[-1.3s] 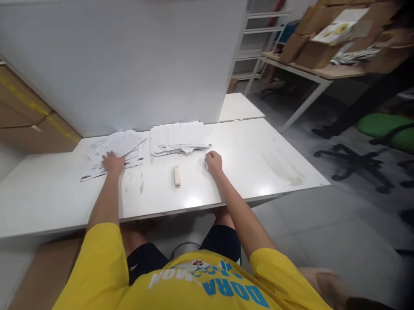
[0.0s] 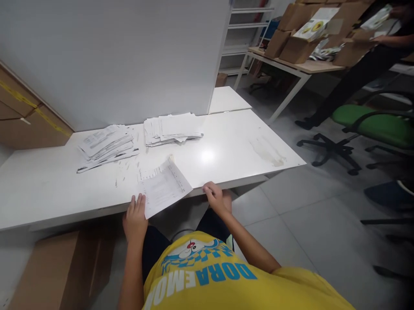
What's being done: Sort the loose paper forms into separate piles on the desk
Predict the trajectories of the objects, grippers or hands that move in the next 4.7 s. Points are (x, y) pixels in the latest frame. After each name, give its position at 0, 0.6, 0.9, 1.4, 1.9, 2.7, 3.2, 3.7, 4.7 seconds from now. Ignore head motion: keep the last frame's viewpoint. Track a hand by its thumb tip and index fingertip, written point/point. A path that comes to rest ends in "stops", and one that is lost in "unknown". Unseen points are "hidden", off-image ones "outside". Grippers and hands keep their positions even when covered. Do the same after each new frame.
paper forms with faint dense print: (164, 188) (193, 204) (191, 205) (190, 206) (193, 196) (195, 192) (196, 189) (196, 187) (199, 180)
left hand: (143, 211)/(146, 196) (160, 211)/(155, 197) (169, 210)/(166, 204) (169, 209)/(169, 211) (170, 200)/(167, 190) (169, 204)/(171, 189) (172, 188)/(172, 179) (174, 183)/(167, 172) (179, 174)/(182, 166)
right hand: (205, 187)/(203, 192) (210, 199)/(208, 193) (207, 196)/(205, 197) (206, 198)/(203, 192) (210, 186)/(207, 189) (208, 182)/(209, 184) (211, 180)/(211, 182) (211, 179)/(210, 178) (212, 172)/(211, 171)

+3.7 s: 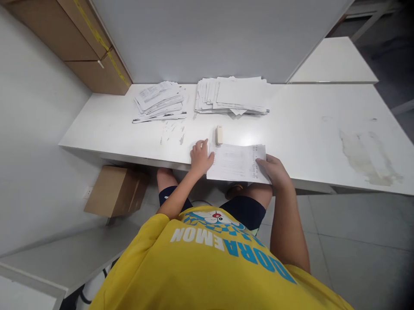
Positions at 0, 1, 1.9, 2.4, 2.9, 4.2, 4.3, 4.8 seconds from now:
paper forms with faint dense print: (237, 163) (241, 156) (240, 90) stops
paper forms with oval stamp: (157, 95) (157, 95) (157, 95) (157, 95) (155, 96) (166, 98) (169, 100) (209, 158)
left hand: (212, 152)/(208, 139) (220, 144)/(227, 137) (220, 149)/(227, 140) (221, 151)/(229, 141) (155, 106)/(146, 99) (152, 109)/(154, 102) (155, 112)/(158, 105) (180, 180)/(189, 169)
right hand: (257, 160)/(254, 159) (261, 153)/(260, 152) (280, 86)/(288, 86) (261, 137)/(264, 135) (254, 142)/(259, 136) (256, 140)/(262, 134) (256, 139)/(262, 133) (265, 158)/(261, 153)

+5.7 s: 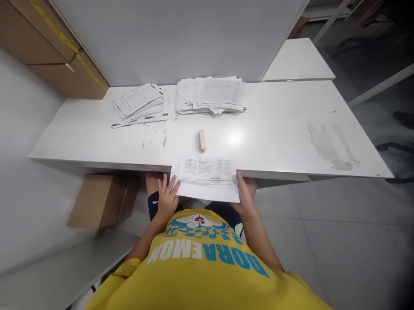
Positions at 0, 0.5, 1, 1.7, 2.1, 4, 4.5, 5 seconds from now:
paper forms with oval stamp: (206, 179) (200, 178) (212, 167) (226, 161) (223, 151) (214, 94) stops
paper forms with printed tables: (137, 100) (137, 100) (137, 100) (137, 100) (137, 100) (137, 100) (145, 103) (149, 104)
left hand: (175, 192)/(183, 181) (173, 183)/(172, 175) (183, 176)/(184, 170) (196, 149)/(205, 145) (199, 147)/(204, 147) (171, 129)/(168, 117) (140, 121)/(139, 114) (137, 120)/(141, 121)
right hand: (232, 173)/(219, 171) (219, 179)/(219, 171) (229, 165)/(228, 159) (246, 159)/(242, 153) (239, 144)/(237, 137) unknown

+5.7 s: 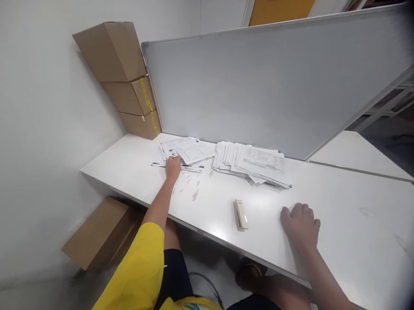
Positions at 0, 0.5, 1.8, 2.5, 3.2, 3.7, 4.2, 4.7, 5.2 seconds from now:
paper forms with printed tables: (194, 152) (194, 153) (185, 153) (194, 218) (217, 199) (215, 197) (257, 269) (258, 256) (244, 250)
left hand: (177, 162)/(182, 158) (180, 163)/(184, 161) (176, 160)/(163, 157) (185, 223)/(184, 217) (206, 210)/(204, 202) (200, 208)/(197, 202) (230, 258)/(228, 249) (235, 251)/(232, 245) (234, 249)/(233, 243)
right hand: (287, 208)/(295, 203) (286, 208)/(294, 201) (285, 203)/(297, 199) (291, 207)/(290, 202) (302, 214)/(293, 211) (303, 212)/(295, 207) (305, 213)/(296, 210) (307, 211)/(299, 209) (257, 228)/(249, 225)

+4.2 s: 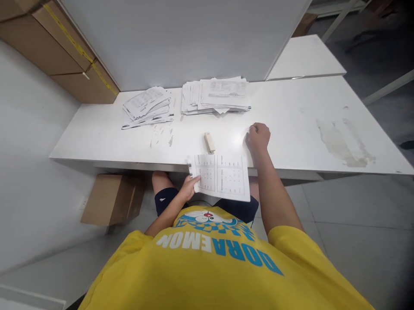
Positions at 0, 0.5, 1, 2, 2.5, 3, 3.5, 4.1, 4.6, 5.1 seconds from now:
paper forms with printed tables: (220, 176) (220, 169) (211, 169) (204, 172) (173, 108) (210, 84) (217, 92) stops
white paper forms with thin lines: hidden hidden hidden hidden hidden (138, 98) (138, 98) (142, 105) (148, 101) (146, 101)
left hand: (202, 177)/(201, 173) (205, 171)/(204, 170) (204, 170)/(203, 168) (190, 175)/(190, 171) (156, 108)/(156, 106) (200, 84)/(195, 79) (169, 109)/(164, 95) (153, 117)/(139, 112) (147, 117)/(148, 111) (154, 116)/(145, 108)
right hand: (253, 129)/(248, 129) (254, 126)/(250, 128) (216, 150)/(213, 151) (227, 151)/(226, 137) (241, 145)/(248, 135) (239, 143)/(246, 134) (239, 145)/(247, 136) (240, 147)/(247, 140) unknown

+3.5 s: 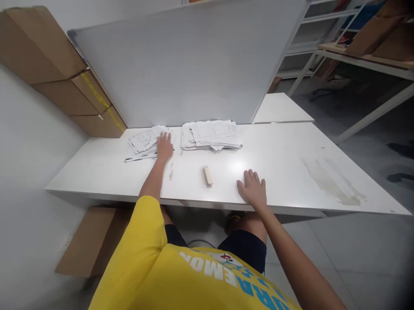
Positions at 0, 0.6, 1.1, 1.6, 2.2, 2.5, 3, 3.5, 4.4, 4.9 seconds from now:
white paper forms with thin lines: (146, 138) (150, 141) (155, 138) (154, 137) (161, 147) (182, 187) (212, 225) (220, 208) (230, 203) (236, 204)
left hand: (173, 144)/(169, 133) (158, 150)/(146, 146) (152, 150)/(154, 146) (159, 149)/(152, 143) (158, 157)/(161, 152) (182, 200)/(185, 196) (187, 197)/(189, 201) (192, 195)/(190, 186) (202, 190)/(204, 181) (209, 191)/(208, 184)

